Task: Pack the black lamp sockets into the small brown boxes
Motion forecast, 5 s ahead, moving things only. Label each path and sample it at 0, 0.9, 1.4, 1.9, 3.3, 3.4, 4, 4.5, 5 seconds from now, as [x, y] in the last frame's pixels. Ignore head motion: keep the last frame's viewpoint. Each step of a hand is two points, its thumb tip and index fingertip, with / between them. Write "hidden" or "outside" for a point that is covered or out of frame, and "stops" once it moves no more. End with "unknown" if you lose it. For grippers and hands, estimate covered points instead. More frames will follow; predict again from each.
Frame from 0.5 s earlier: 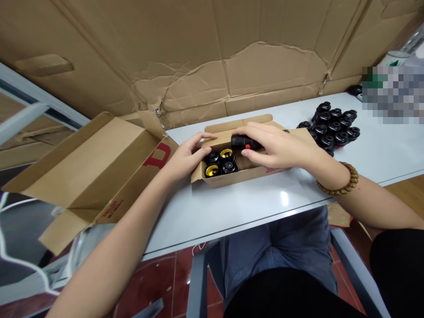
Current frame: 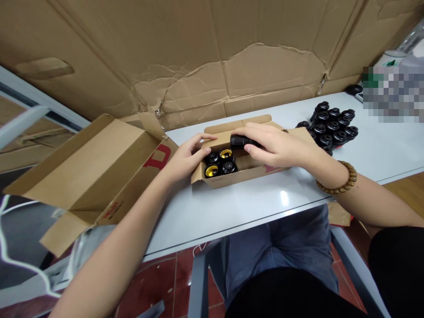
black lamp socket with red switch: [244, 142] [245, 141] [251, 149] [245, 153] [243, 165] stops
black lamp socket with red switch: hidden hidden hidden hidden hidden hidden [299, 88] [258, 126] [252, 136]
right hand: [244, 147]/[231, 142] [243, 148]/[232, 143] [248, 157]/[241, 149] [246, 159]/[240, 154] [297, 126]/[296, 128] [301, 126]/[297, 126] [302, 87]/[290, 83] [255, 110]/[250, 121] [245, 151]/[244, 139]

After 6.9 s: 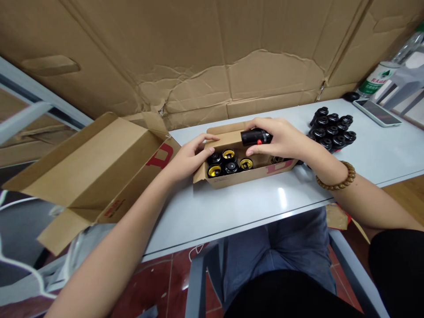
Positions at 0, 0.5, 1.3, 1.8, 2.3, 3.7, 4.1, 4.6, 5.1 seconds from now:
right hand: [243, 154]/[243, 136] [244, 150]/[242, 138] [246, 147]/[239, 137] [245, 150]/[240, 133] [244, 149]/[238, 135] [248, 147]/[239, 137] [246, 151]/[238, 136] [247, 147]/[239, 138] [255, 143]/[247, 133]

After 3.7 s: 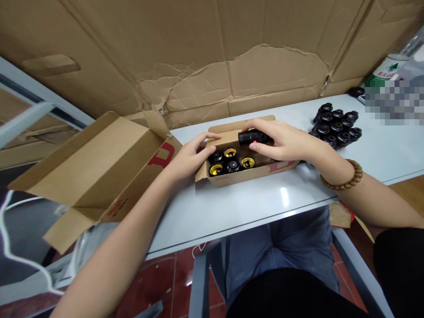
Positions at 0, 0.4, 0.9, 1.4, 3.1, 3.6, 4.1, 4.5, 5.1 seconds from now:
black lamp socket with red switch: [254, 138] [253, 137] [253, 137] [253, 141] [242, 151] stops
black lamp socket with red switch: hidden hidden hidden hidden hidden [319, 132] [308, 84] [267, 122] [262, 135]
right hand: [250, 146]/[240, 135] [248, 149]/[240, 135] [249, 146]/[241, 136] [257, 141]/[249, 131] [260, 136]/[245, 137] [314, 146]/[306, 146] [305, 75]/[293, 84] [257, 134]/[256, 121] [256, 145]/[243, 132]

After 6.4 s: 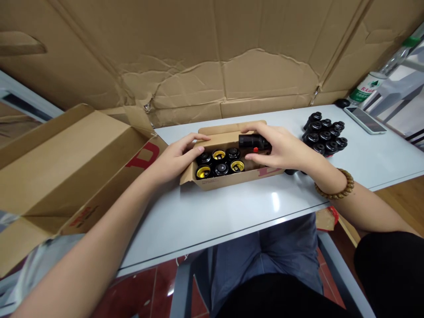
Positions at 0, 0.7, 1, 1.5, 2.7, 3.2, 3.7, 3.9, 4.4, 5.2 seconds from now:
black lamp socket with red switch: [254, 142] [254, 142] [255, 144] [258, 143] [257, 138] [257, 138] [256, 139] [257, 141] [258, 142] [256, 156]
right hand: [248, 154]/[238, 137] [248, 151]/[236, 139] [249, 152]/[239, 143] [248, 148]/[237, 138] [246, 150]/[241, 130] [249, 145]/[241, 132] [250, 150]/[242, 133] [254, 151]/[242, 138] [253, 148]/[242, 142] [248, 162]/[249, 159]

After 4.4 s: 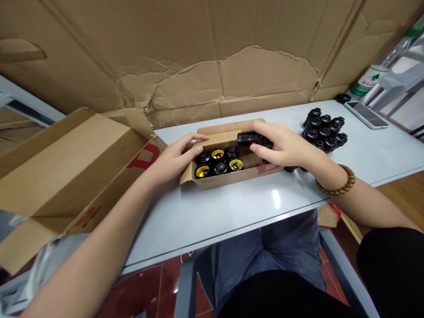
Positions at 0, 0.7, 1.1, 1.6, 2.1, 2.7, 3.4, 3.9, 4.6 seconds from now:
black lamp socket with red switch: [253, 140] [255, 154] [249, 162] stops
black lamp socket with red switch: hidden hidden hidden [296, 163] [303, 145] [299, 139] [308, 131] [294, 99] [273, 112]
right hand: [251, 146]/[240, 140] [247, 161]/[248, 158] [246, 159]/[251, 167] unknown

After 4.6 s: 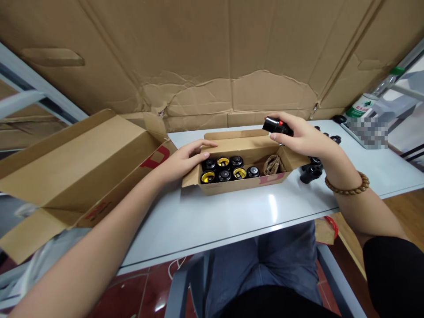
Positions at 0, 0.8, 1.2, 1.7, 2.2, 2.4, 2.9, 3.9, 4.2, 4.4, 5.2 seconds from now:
black lamp socket with red switch: [278, 127] [262, 151] [260, 150] [263, 151] [263, 149] [262, 150] [265, 151] [255, 156] [248, 159] stops
right hand: [272, 139]/[262, 121] [256, 161]/[254, 154] [251, 164]/[246, 149] [256, 161]/[251, 151] [254, 160]/[245, 147] [252, 162]/[248, 149] [257, 158]/[252, 146] [255, 162]/[254, 154] [255, 158]/[252, 161] [255, 160]/[256, 166] [279, 150]/[269, 147]

